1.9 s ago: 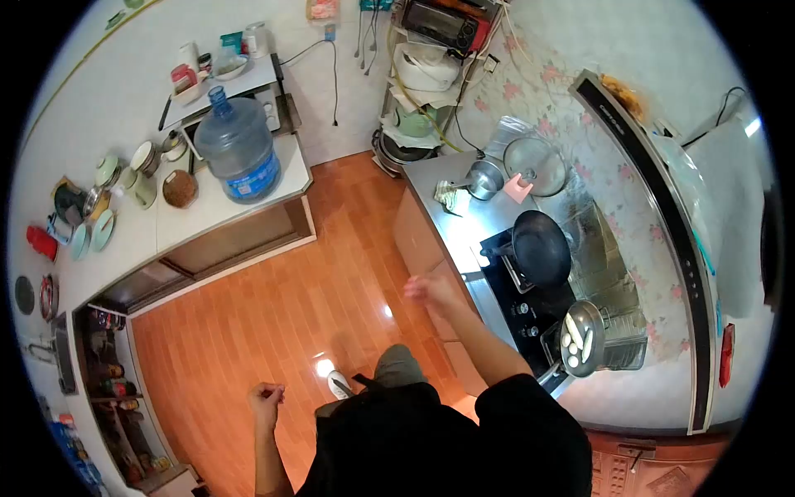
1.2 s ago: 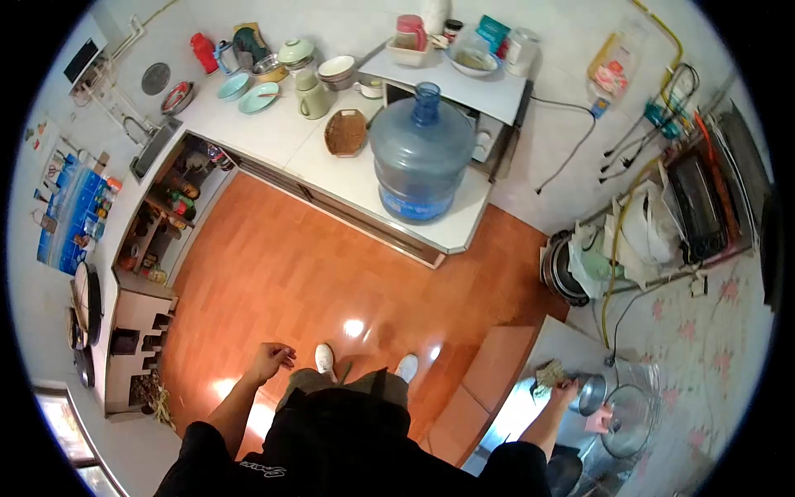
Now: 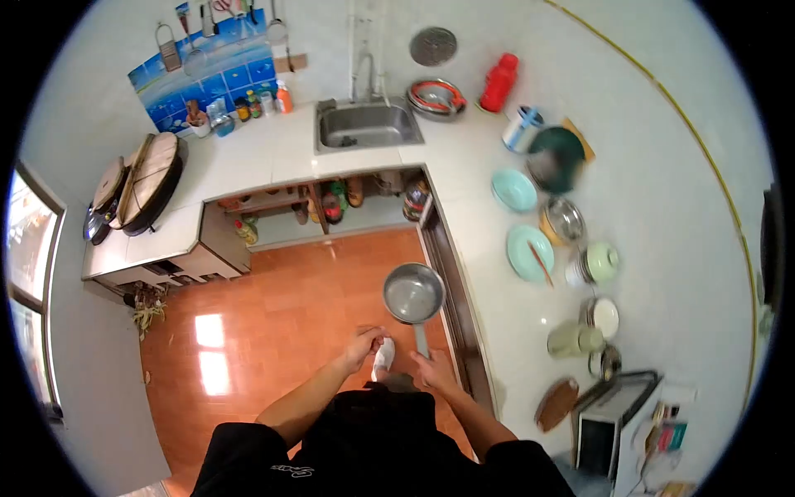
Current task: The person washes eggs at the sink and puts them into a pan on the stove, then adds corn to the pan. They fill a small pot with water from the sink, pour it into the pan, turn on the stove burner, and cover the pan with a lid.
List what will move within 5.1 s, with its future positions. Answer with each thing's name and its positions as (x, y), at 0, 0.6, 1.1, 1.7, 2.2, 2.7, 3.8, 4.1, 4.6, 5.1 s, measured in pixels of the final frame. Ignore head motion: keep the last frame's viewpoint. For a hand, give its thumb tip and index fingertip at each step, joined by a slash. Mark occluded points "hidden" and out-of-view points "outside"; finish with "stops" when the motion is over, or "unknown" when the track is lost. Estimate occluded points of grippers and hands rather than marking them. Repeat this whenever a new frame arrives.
small steel saucepan: (414, 296) (336, 92) (351, 73) stops
left hand: (382, 325)/(388, 333) (355, 148)/(355, 155) (353, 118)/(351, 125) (360, 116)/(357, 124) (362, 111)/(358, 120) (360, 118)/(355, 126) (361, 115)/(359, 119) (362, 118)/(362, 121) (357, 118)/(354, 121) (354, 118)/(352, 121)
right hand: (413, 351)/(415, 359) (345, 160)/(350, 167) (387, 99)/(390, 104) (378, 95)/(383, 98) (383, 98)/(385, 99) (394, 119)/(394, 120) (357, 118)/(358, 119) (360, 123)/(360, 125) (418, 127)/(421, 124) (423, 143)/(426, 139)

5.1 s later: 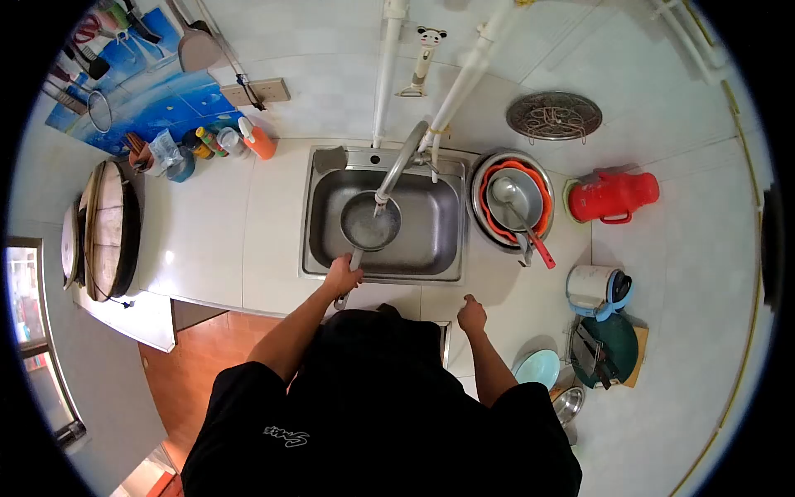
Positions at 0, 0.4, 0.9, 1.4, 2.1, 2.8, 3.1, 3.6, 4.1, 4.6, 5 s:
small steel saucepan: (370, 222) (369, 220) (368, 221) (362, 222) (360, 224) (360, 225) (360, 225) (356, 224) (352, 225) (350, 229) (336, 242)
left hand: (360, 267)/(356, 263) (357, 265)/(351, 262) (351, 266)/(346, 262) (347, 267)/(341, 261) (344, 267)/(338, 261) (344, 268)/(338, 261) (344, 266)/(338, 259) (342, 267)/(336, 257) (342, 271)/(335, 263) (343, 275)/(336, 268) (337, 294)/(331, 286)
right hand: (459, 308)/(466, 294) (451, 274)/(455, 272) (445, 230)/(445, 231) (440, 189)/(447, 179) (426, 182)/(434, 173) (424, 176)/(424, 177) (424, 175)/(425, 180) (424, 198)/(423, 198) (445, 307)/(443, 304) (453, 318)/(451, 314) (447, 315)/(443, 312)

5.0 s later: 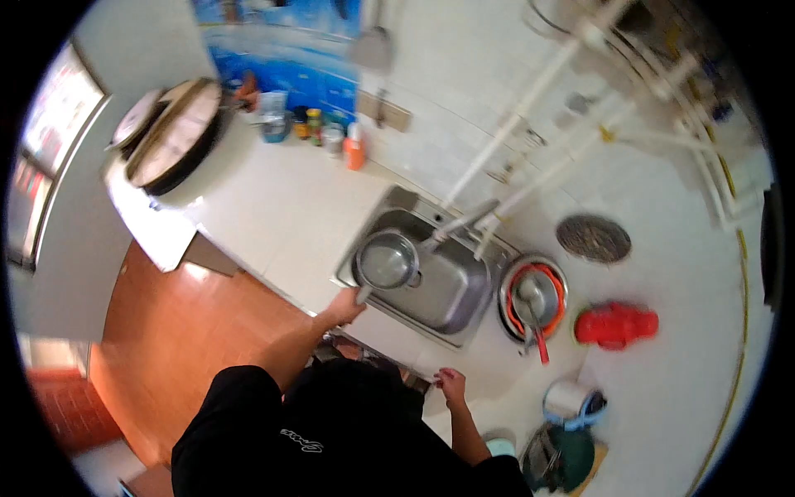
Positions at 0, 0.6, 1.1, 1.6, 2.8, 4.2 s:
small steel saucepan: (386, 261) (255, 314) (130, 383) (91, 425) hidden hidden
left hand: (365, 303)/(361, 295) (259, 367)/(256, 357) (156, 413)/(158, 412) (103, 431)/(107, 432) outside outside
right hand: (440, 370)/(438, 367) (312, 351)/(312, 349) (145, 405)/(147, 409) (102, 434)/(105, 436) unknown

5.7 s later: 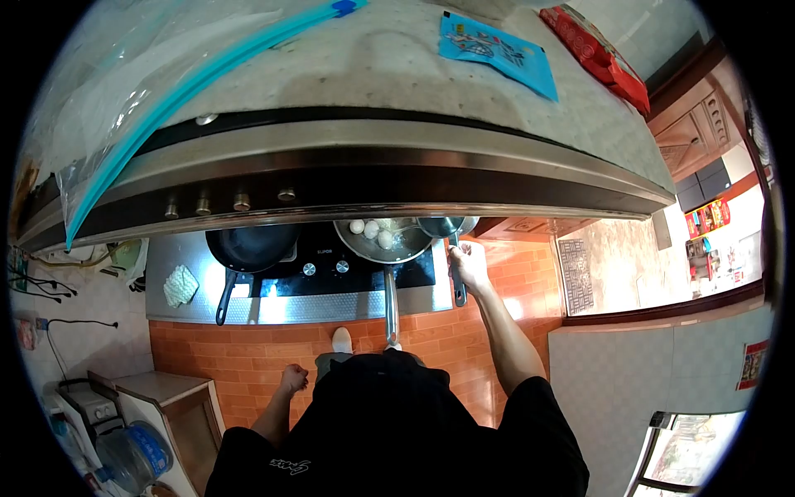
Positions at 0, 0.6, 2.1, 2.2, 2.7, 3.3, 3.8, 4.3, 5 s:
small steel saucepan: (447, 226) (445, 227) (383, 270) (344, 302) (190, 353) (169, 248) (180, 238) stops
left hand: (307, 367)/(305, 372) (307, 369)/(305, 373) (330, 441)/(332, 447) (330, 449)/(332, 455) (277, 469)/(280, 472) (211, 445)/(214, 449) (150, 389)/(153, 394) (104, 353)/(107, 360) (113, 363)/(116, 368)
right hand: (451, 244)/(451, 254) (448, 245)/(449, 252) (408, 320)/(406, 322) (377, 350)/(376, 349) (216, 385)/(221, 387) (174, 272)/(178, 276) (170, 257)/(179, 258) (34, 269)/(37, 271) (31, 256)/(32, 254)

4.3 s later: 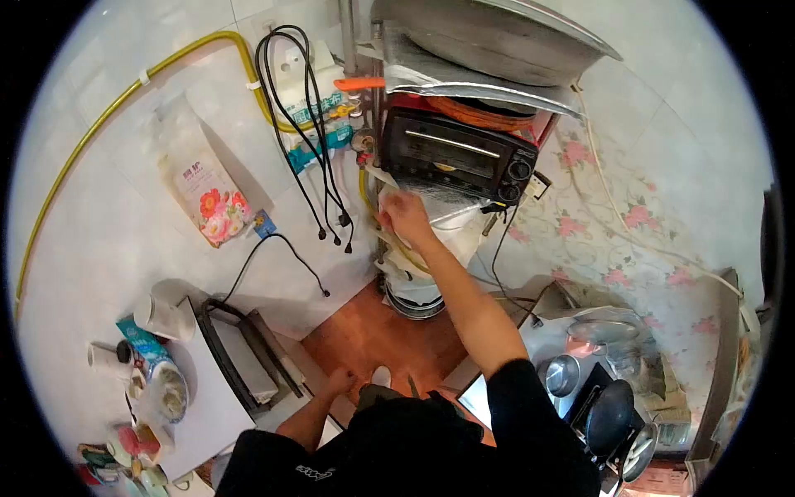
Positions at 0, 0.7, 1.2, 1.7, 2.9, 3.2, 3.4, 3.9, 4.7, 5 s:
left hand: (357, 374)/(351, 380) (341, 376)/(338, 382) (350, 384)/(346, 389) (391, 381)/(386, 380) (529, 487)/(524, 488) outside outside outside stops
right hand: (386, 202)/(388, 211) (367, 157)/(367, 155) (390, 212)/(394, 210) (476, 476)/(473, 478) (581, 496)/outside (601, 472)/(604, 473) (605, 468)/(605, 469) stops

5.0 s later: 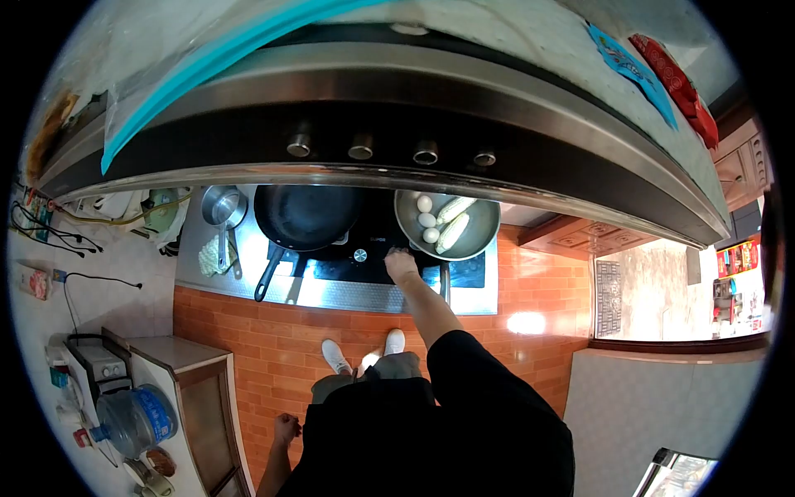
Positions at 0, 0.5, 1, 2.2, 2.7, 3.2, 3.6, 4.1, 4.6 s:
left hand: (295, 412)/(296, 417) (296, 411)/(297, 417) (294, 406)/(295, 411) (266, 277)/(270, 290) (262, 285)/(272, 297) (301, 389)/(305, 394) (316, 395)/(319, 396) (309, 385)/(311, 389) (306, 367)/(309, 370)
right hand: (392, 256)/(394, 253) (391, 256)/(394, 253) (394, 266)/(399, 261) (390, 322)/(392, 320) (381, 295)/(386, 294) (379, 275)/(393, 267) (378, 263)/(394, 252) stops

